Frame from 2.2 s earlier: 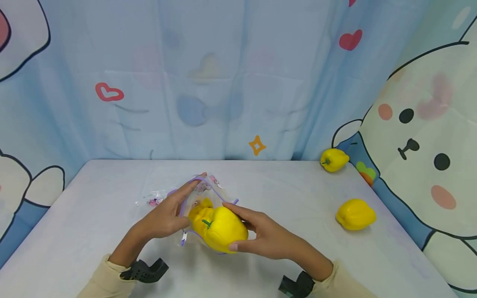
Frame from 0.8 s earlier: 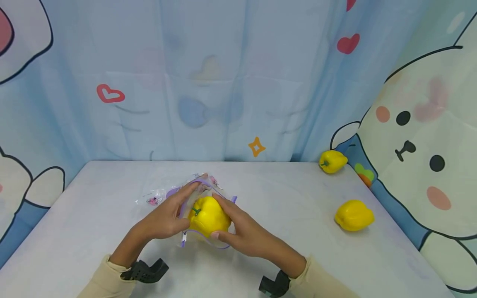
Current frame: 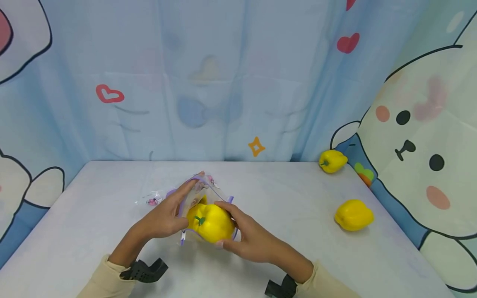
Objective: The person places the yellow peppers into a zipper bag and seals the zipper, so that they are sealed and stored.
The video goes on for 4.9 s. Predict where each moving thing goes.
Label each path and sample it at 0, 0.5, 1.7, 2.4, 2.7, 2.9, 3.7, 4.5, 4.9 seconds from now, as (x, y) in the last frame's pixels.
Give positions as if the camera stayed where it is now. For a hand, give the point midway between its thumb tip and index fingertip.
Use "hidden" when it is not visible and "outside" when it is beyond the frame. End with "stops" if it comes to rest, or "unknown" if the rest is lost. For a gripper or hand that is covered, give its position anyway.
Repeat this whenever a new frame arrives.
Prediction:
clear zipper bag with purple seal: (192, 204) (191, 202) (202, 203) stops
yellow bell pepper: (214, 223) (207, 215) (211, 208) stops
right hand: (229, 219) (223, 213) (232, 204) (249, 209) (267, 209) (281, 210) (335, 200) (361, 207) (355, 210)

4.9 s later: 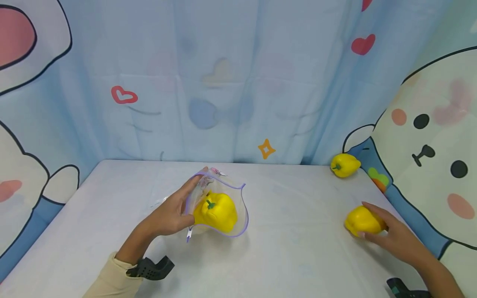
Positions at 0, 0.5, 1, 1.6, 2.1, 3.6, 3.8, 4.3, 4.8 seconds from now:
clear zipper bag with purple seal: (215, 204) (214, 203) (214, 203) (214, 203) (214, 204) (206, 199) (204, 199) (201, 195) (201, 195)
yellow bell pepper: (220, 212) (220, 212) (220, 212) (219, 212) (219, 212) (208, 202) (207, 199) hidden hidden
yellow bell pepper: (364, 222) (355, 220) (337, 215) (310, 210) (284, 209) (229, 215) (226, 213) (219, 205) (220, 208)
right hand: (369, 217) (361, 214) (343, 210) (321, 205) (297, 206) (241, 212) (239, 208) (231, 202) (231, 207)

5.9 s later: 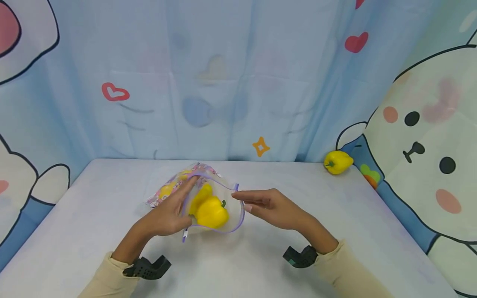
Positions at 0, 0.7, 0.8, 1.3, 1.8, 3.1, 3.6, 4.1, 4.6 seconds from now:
yellow bell pepper: (338, 162) (338, 162) (338, 162) (338, 162) (338, 162) (330, 163) (326, 164) (322, 165) (315, 166)
right hand: (253, 199) (303, 171) (309, 168) (335, 148) (355, 154) (348, 158) (342, 160) (340, 161) (333, 163)

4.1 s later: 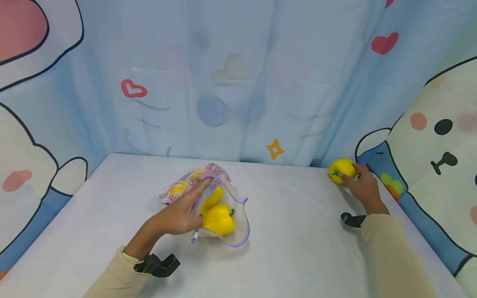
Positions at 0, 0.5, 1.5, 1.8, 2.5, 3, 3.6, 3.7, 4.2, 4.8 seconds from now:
yellow bell pepper: (342, 171) (334, 172) (304, 172) (291, 177) (266, 199) (241, 221) (226, 217) (224, 215) (222, 212) (220, 207)
right hand: (358, 168) (351, 170) (320, 170) (308, 176) (285, 196) (260, 214) (247, 212) (246, 211) (242, 206) (244, 200)

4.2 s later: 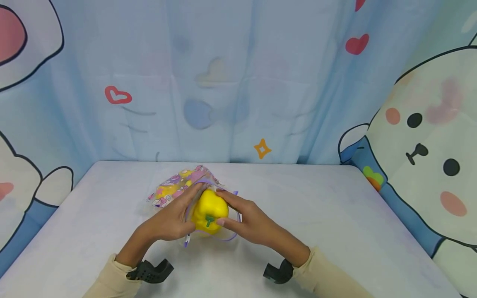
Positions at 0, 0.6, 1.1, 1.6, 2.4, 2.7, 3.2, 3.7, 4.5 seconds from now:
clear zipper bag with purple seal: (195, 199) (196, 199) (194, 200) (192, 198) (196, 200) (196, 202) (199, 202) (200, 199) (202, 188)
yellow bell pepper: hidden hidden hidden hidden (212, 221) (212, 221) (215, 216) (214, 213) (206, 200)
yellow bell pepper: (209, 211) (207, 207) (203, 207) (199, 204) (199, 205) (198, 206) (199, 205) (195, 204) (191, 179)
left hand: (216, 201) (209, 194) (208, 193) (206, 192) (205, 190) (205, 190) (212, 197) (200, 199) (185, 176)
right hand: (231, 205) (232, 199) (226, 204) (222, 202) (241, 191) (244, 194) (248, 187) (255, 181) (264, 174)

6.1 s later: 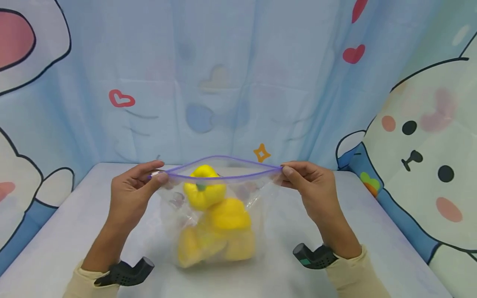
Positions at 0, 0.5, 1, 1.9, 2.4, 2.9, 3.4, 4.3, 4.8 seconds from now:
yellow bell pepper: (230, 217) (253, 221) (253, 219) (253, 218) (253, 220) (250, 224) (246, 227) (242, 212) (242, 210)
yellow bell pepper: (204, 187) (203, 194) (202, 193) (201, 199) (201, 200) (200, 200) (200, 201) (198, 204) (195, 202)
left hand: (181, 170) (190, 173) (189, 172) (192, 175) (193, 176) (193, 176) (191, 176) (186, 176) (182, 173)
right hand: (295, 169) (299, 164) (297, 163) (263, 133) (199, 141) (184, 155) (184, 163) (190, 167) (197, 167)

